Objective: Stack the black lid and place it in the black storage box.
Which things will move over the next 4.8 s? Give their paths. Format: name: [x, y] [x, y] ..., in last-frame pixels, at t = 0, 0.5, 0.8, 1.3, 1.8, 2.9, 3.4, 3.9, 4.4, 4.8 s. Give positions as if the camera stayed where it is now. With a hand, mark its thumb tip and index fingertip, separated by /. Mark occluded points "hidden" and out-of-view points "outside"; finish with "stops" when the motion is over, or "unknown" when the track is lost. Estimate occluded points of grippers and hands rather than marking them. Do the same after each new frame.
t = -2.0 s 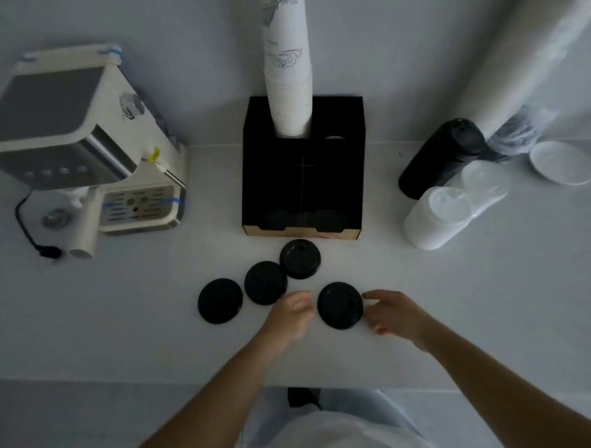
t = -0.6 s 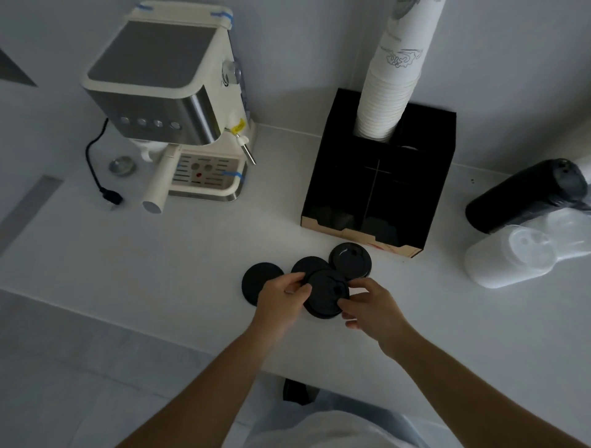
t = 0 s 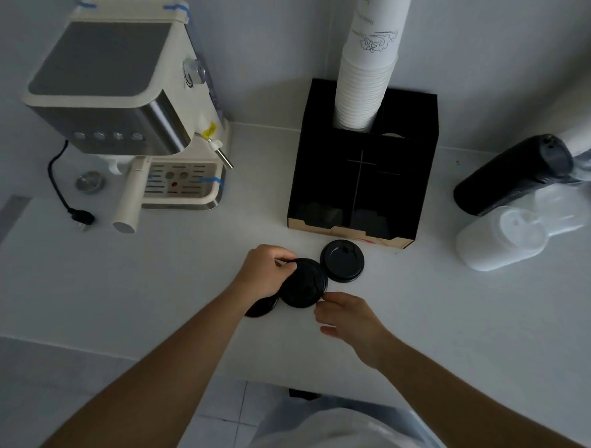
black cup lid: [303, 283] [304, 280] [305, 283] [306, 283] [302, 260] [247, 281] [255, 293] [255, 294] [251, 296] [260, 289]
left hand: [293, 262]/[295, 252] [299, 261]/[300, 252] [300, 265]/[300, 258] [302, 265]/[300, 250] [290, 250]/[288, 236] [234, 285]/[226, 279] [240, 292]/[235, 287] [240, 295]/[235, 293] [237, 298]/[237, 297] [248, 301]/[237, 287]
right hand: [314, 312]/[316, 298] [317, 304]/[325, 294] [318, 299]/[318, 292] [325, 299]/[323, 292] [322, 268]/[323, 254] [257, 272]/[261, 270] [267, 285]/[268, 279] [263, 284]/[267, 279] [266, 290]/[271, 289] [268, 280]/[273, 263]

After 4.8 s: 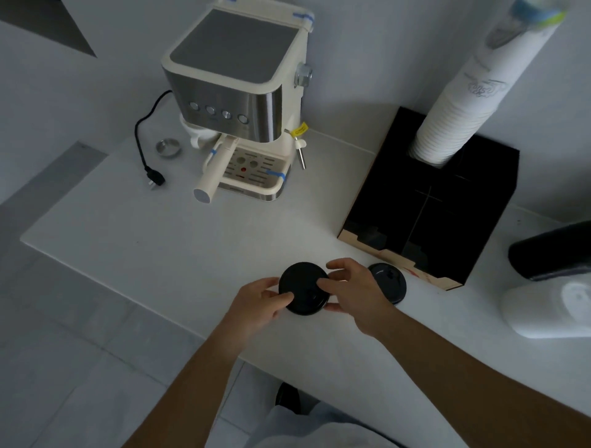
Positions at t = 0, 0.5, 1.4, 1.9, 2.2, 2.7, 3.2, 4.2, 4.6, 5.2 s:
black cup lid: [304, 288] [348, 307] [384, 291] [381, 286] [380, 286] [381, 285] [382, 289] [386, 235] [379, 219] [380, 222]
left hand: [291, 295]/[280, 279] [339, 296]/[340, 269] [377, 291]/[374, 277] [376, 279]/[373, 273] [377, 278]/[371, 274] [379, 278]/[380, 279] [377, 281]/[372, 276] [374, 235]/[373, 225] [375, 210]/[360, 212] [377, 179]/[378, 202]
right hand: [317, 281]/[323, 267] [355, 297]/[358, 271] [408, 294]/[411, 287] [405, 284]/[404, 277] [404, 285]/[402, 280] [401, 285]/[398, 282] [403, 292]/[409, 285] [408, 231]/[409, 221] [400, 204]/[395, 203] [395, 176]/[387, 204]

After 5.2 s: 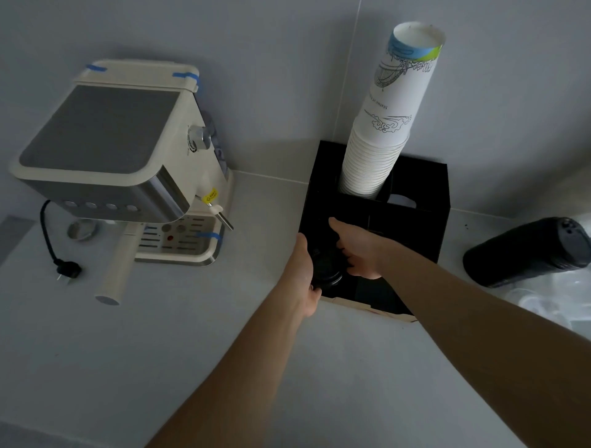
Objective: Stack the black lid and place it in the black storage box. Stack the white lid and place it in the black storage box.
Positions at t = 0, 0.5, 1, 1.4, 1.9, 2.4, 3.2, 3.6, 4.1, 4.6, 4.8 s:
stack of white lids: [531, 303] [531, 303] [531, 303] [531, 303] [531, 303] [531, 303] [531, 303] [539, 319] [537, 318] [538, 318] [544, 318]
left hand: [306, 231]/[318, 248] [308, 230]/[312, 252] [301, 238]/[307, 259] [297, 269]/[312, 268] [337, 304]/[355, 300] [451, 314]/[461, 315] [501, 309]/[497, 307] [541, 312]/[530, 306] [541, 311]/[528, 310] [535, 305]/[522, 307] [533, 309]/[522, 306]
right hand: [328, 220]/[330, 245] [323, 214]/[323, 239] [335, 218]/[340, 235] [388, 238]/[369, 247] [555, 324]/[524, 319] outside outside/[574, 347] [581, 324]/[534, 311] [565, 324]/[532, 314] [585, 320]/[531, 311] [589, 320]/[543, 307]

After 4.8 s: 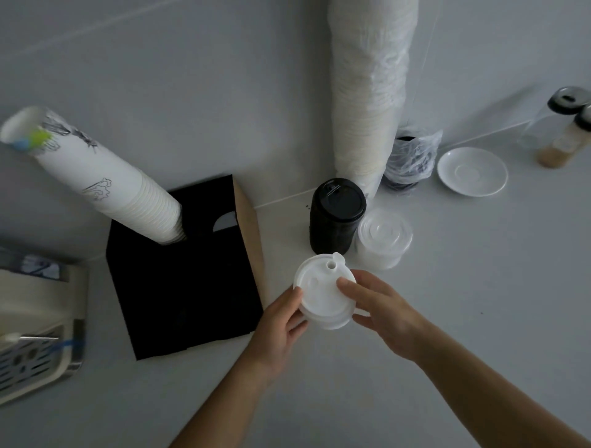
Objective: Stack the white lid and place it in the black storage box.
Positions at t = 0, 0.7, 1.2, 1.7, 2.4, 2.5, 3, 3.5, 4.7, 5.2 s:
stack of white lids: [325, 290] [230, 252] [175, 192] [184, 181] [190, 191] [194, 191] [208, 205] stops
left hand: [303, 291]/[317, 283] [210, 272]/[221, 248] [157, 202]/[162, 191] [165, 180]/[175, 175] [169, 185]/[181, 183] [168, 185]/[183, 182] [196, 212]/[200, 212] [202, 215]/[203, 217] [202, 318]/[213, 302] [279, 309]/[288, 299]
right hand: [339, 282]/[333, 275] [249, 238]/[238, 219] [179, 165]/[190, 144] [187, 163]/[187, 151] [192, 177]/[199, 166] [195, 176]/[204, 167] [214, 209]/[222, 184] [211, 206]/[221, 188] [289, 245]/[278, 243] [402, 246]/[384, 244]

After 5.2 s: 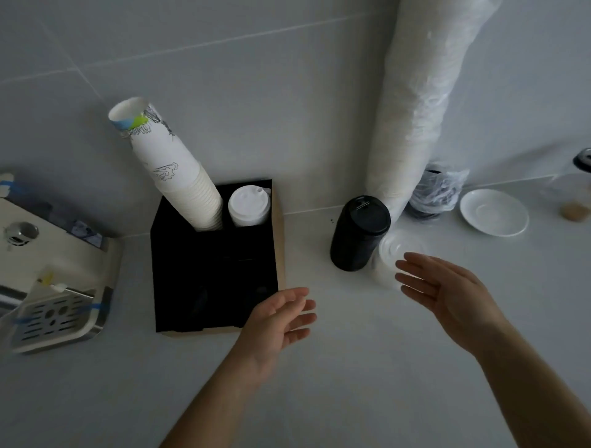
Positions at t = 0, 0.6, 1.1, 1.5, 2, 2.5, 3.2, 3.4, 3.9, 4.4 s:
stack of translucent lids: [397, 255] [397, 255] [403, 253] [403, 254] [405, 266] [393, 286] [298, 322] [265, 318] [227, 292] [231, 289]
left hand: [300, 300]/[309, 293] [371, 270]/[365, 270] [402, 254]/[380, 262] [404, 258]/[394, 261] [396, 272]/[396, 275] [379, 291]/[369, 288] [279, 336]/[278, 321] [248, 333]/[247, 318] [222, 304]/[223, 304] [226, 290]/[233, 293]
right hand: [420, 262]/[404, 259] [423, 242]/[423, 236] [408, 243]/[404, 231] [408, 246]/[404, 241] [414, 255]/[407, 254] [404, 275]/[398, 273] [312, 309]/[313, 300] [275, 309]/[284, 299] [233, 270]/[232, 271] [240, 271]/[238, 273]

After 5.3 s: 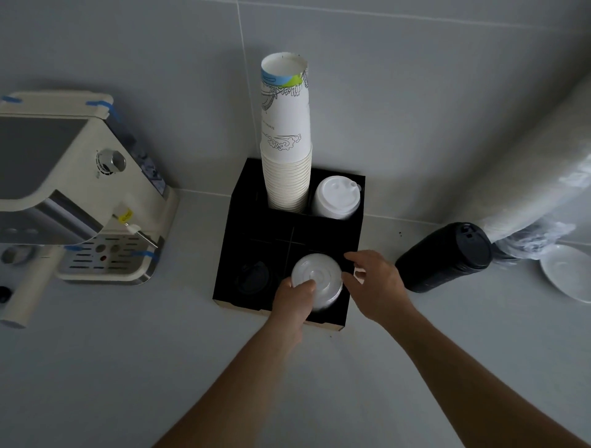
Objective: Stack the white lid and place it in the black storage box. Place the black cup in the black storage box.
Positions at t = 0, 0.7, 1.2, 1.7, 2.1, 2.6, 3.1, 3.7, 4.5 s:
tall black cup-like stack of lids: [444, 256] [444, 256] [444, 256] [444, 256] [444, 256] [439, 256] [426, 258] [424, 258] [432, 266]
left hand: [314, 283]/[310, 278] [322, 279]/[314, 277] [304, 294]/[303, 291] [362, 270]/[372, 270] [423, 255]/[420, 253] [457, 237]/[445, 237] [434, 231]/[429, 232] [409, 234]/[410, 249] [404, 244]/[401, 270]
right hand: [345, 272]/[345, 251] [350, 275]/[359, 246] [431, 268]/[429, 251] [545, 268]/[524, 257] [513, 254]/[503, 246] [463, 236]/[461, 228] [451, 227]/[450, 233] [447, 231]/[443, 230] [474, 244]/[461, 239]

